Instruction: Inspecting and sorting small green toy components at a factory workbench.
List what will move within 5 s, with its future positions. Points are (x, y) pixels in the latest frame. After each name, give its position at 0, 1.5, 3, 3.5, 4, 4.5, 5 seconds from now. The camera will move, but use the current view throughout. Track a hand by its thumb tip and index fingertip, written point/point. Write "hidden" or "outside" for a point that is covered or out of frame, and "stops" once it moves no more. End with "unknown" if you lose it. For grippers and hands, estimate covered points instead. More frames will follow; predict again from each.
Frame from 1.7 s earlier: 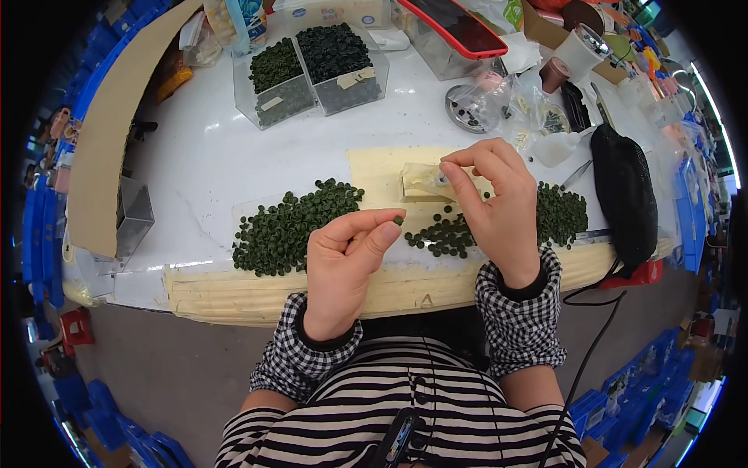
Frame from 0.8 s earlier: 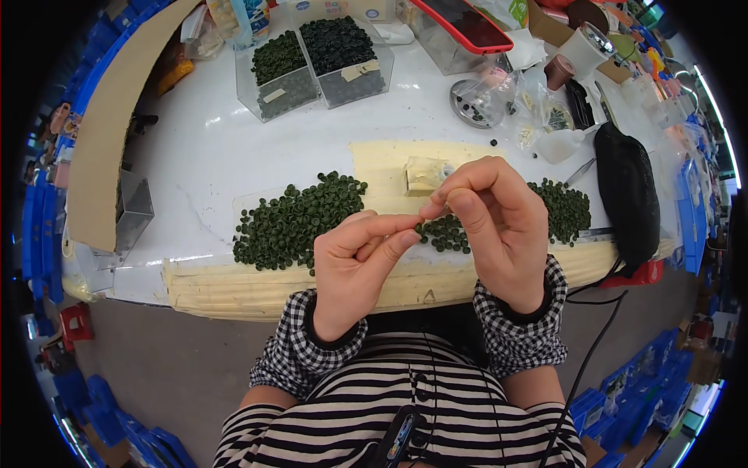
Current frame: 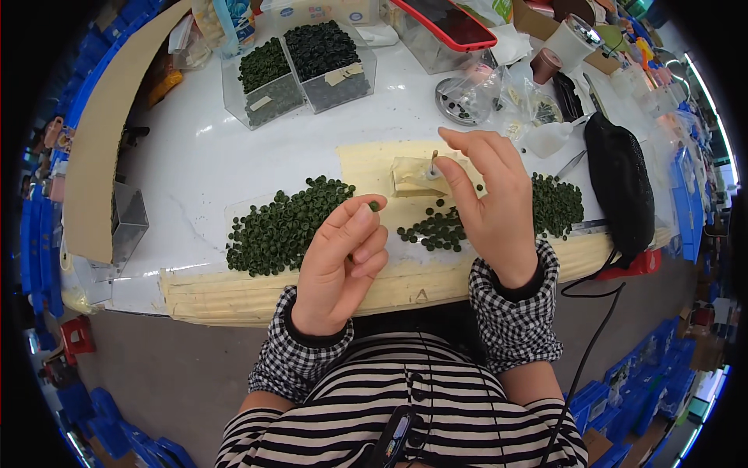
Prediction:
small green disc: (374, 206) (411, 231) (418, 235) stops
left hand: (363, 204)/(382, 195) (404, 241)/(401, 217) (408, 246)/(412, 224) stops
right hand: (453, 162)/(455, 141) (424, 233)/(428, 222) (426, 261)/(421, 236) stops

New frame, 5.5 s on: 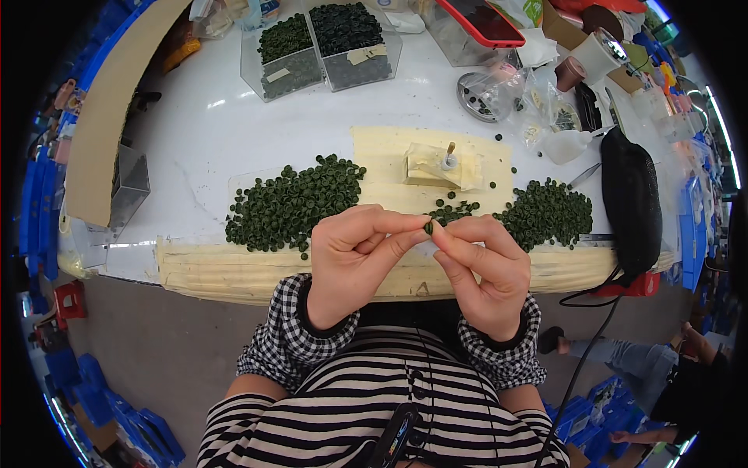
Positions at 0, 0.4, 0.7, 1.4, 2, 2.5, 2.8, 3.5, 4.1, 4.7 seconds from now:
thin glue applicator needle: (450, 150) (450, 150) (450, 150) (450, 150) (450, 150) (450, 150) (450, 150) (450, 150) (448, 154) (457, 210)
small green disc: hidden hidden hidden hidden hidden hidden (399, 246) (401, 225) (403, 206) (411, 221)
left hand: (416, 237)/(420, 216) (416, 236)/(419, 211) (418, 238)/(418, 214) (419, 237)/(420, 211) (424, 226)/(426, 215) (373, 209)/(392, 180) (388, 209)/(418, 182) (403, 222)/(425, 212) (389, 207)/(409, 190) (393, 216)/(419, 214)
right hand: (434, 252)/(433, 227) (435, 251)/(434, 224) (434, 253)/(435, 226) (438, 250)/(437, 224) (486, 225)/(489, 200) (463, 236)/(462, 216) (428, 251)/(430, 236) (435, 243)/(434, 226) (456, 154)/(462, 147) (473, 195)/(472, 185)

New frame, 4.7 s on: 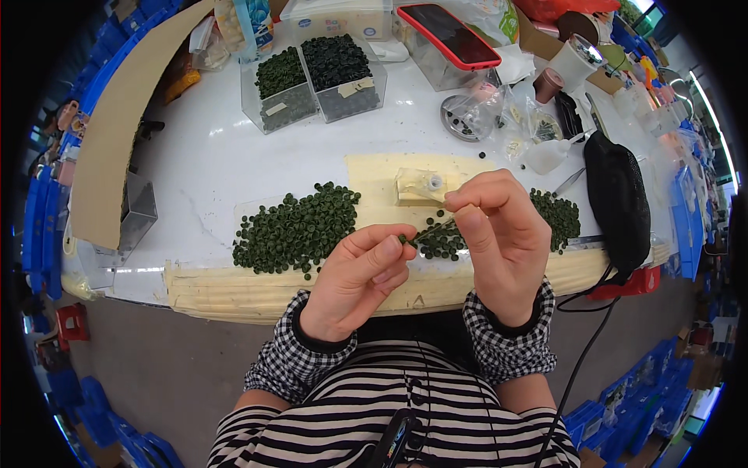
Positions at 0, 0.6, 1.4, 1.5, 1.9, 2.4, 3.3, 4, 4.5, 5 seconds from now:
thin glue applicator needle: (439, 225) (423, 235) (432, 175) stops
small green disc: (402, 239) (405, 247) (396, 242) (395, 241) (388, 242) (386, 237) (413, 245) stops
left hand: (386, 235)/(410, 232) (384, 240)/(407, 242) (379, 244)/(396, 226) (380, 244)/(397, 227) (374, 244)/(388, 227) (374, 244)/(387, 221) (407, 258)/(407, 238) (402, 256)/(406, 241) (411, 253)/(413, 231) (411, 256)/(413, 235)
right hand: (454, 210)/(453, 202) (435, 220)/(433, 216) (440, 178)/(445, 173) (440, 181)/(444, 172) (537, 192)/(542, 186) (508, 204)/(513, 203) (424, 253)/(426, 242) (419, 273)/(419, 251) (427, 265)/(426, 245) (426, 266)/(425, 246)

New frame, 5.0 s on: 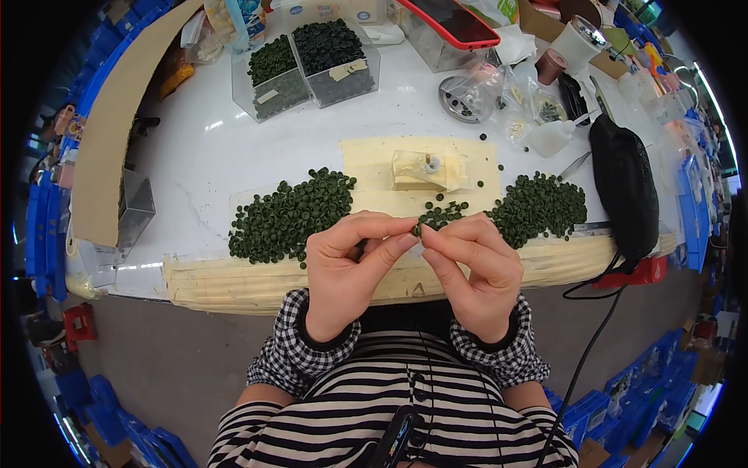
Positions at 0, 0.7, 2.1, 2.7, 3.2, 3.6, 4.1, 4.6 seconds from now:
left hand: (409, 242)/(411, 220) (412, 246)/(414, 224) (412, 236)/(416, 219) (345, 213)/(356, 184) (360, 217)/(377, 186) (366, 216)/(392, 188) (377, 221)/(400, 206) (380, 219)/(395, 206)
right hand: (425, 253)/(423, 231) (426, 258)/(425, 233) (468, 230)/(471, 206) (465, 228)/(468, 208) (442, 182)/(444, 167) (401, 233)/(397, 219) (413, 232)/(414, 218) (440, 217)/(442, 204)

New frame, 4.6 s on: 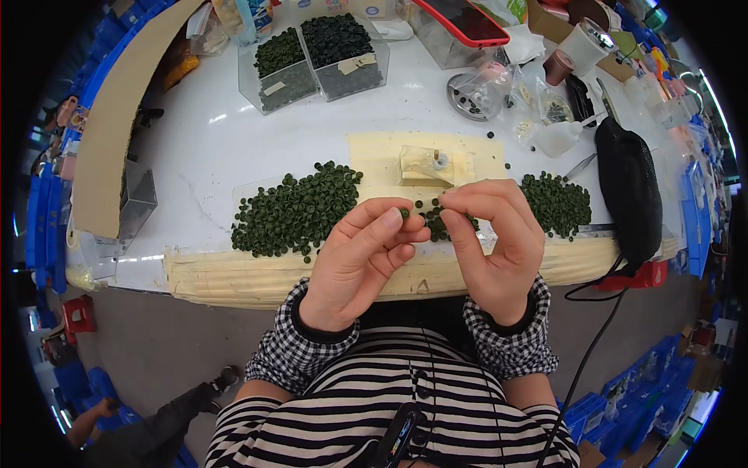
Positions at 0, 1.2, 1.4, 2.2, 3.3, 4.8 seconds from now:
thin glue applicator needle: (437, 154) (454, 184) (437, 202) (432, 203) (444, 150) (444, 150)
small green disc: (404, 214) (398, 214) (404, 216) (408, 219) (395, 215) (435, 223)
left hand: (386, 213)/(402, 201) (383, 214)/(404, 197) (387, 216)/(410, 203) (390, 219)/(413, 203) (379, 217)/(395, 201) (423, 226)/(433, 213)
right hand: (447, 213)/(451, 199) (471, 177)/(479, 164) (449, 190)/(452, 184) (452, 178)/(449, 178) (531, 180)/(536, 179) (478, 213)/(472, 213)

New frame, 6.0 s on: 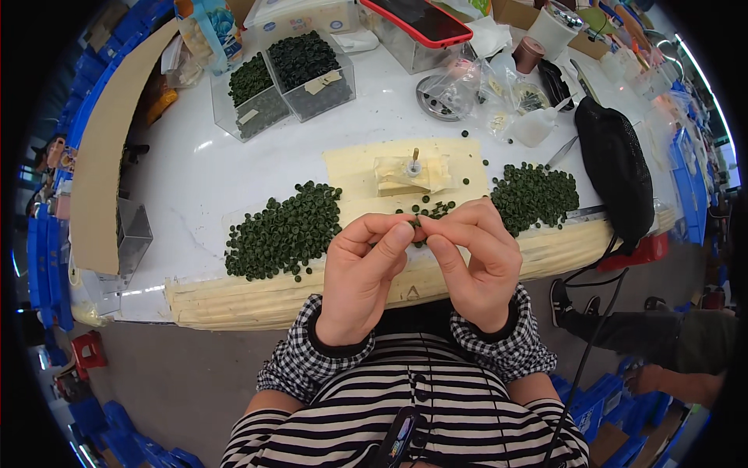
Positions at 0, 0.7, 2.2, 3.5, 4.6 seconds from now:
small green disc: (413, 225) (417, 231) (417, 242) (417, 245) (421, 247)
small green disc: (417, 222) (421, 230) (420, 241) (421, 245) (425, 245)
left hand: (399, 228)/(409, 219) (412, 243)/(410, 220) (406, 252)/(413, 230) (409, 256)/(411, 236) (412, 260)/(411, 239)
right hand: (427, 240)/(426, 221) (426, 256)/(424, 230) (424, 267)/(423, 241) (424, 270)/(422, 245) (426, 272)/(426, 245)

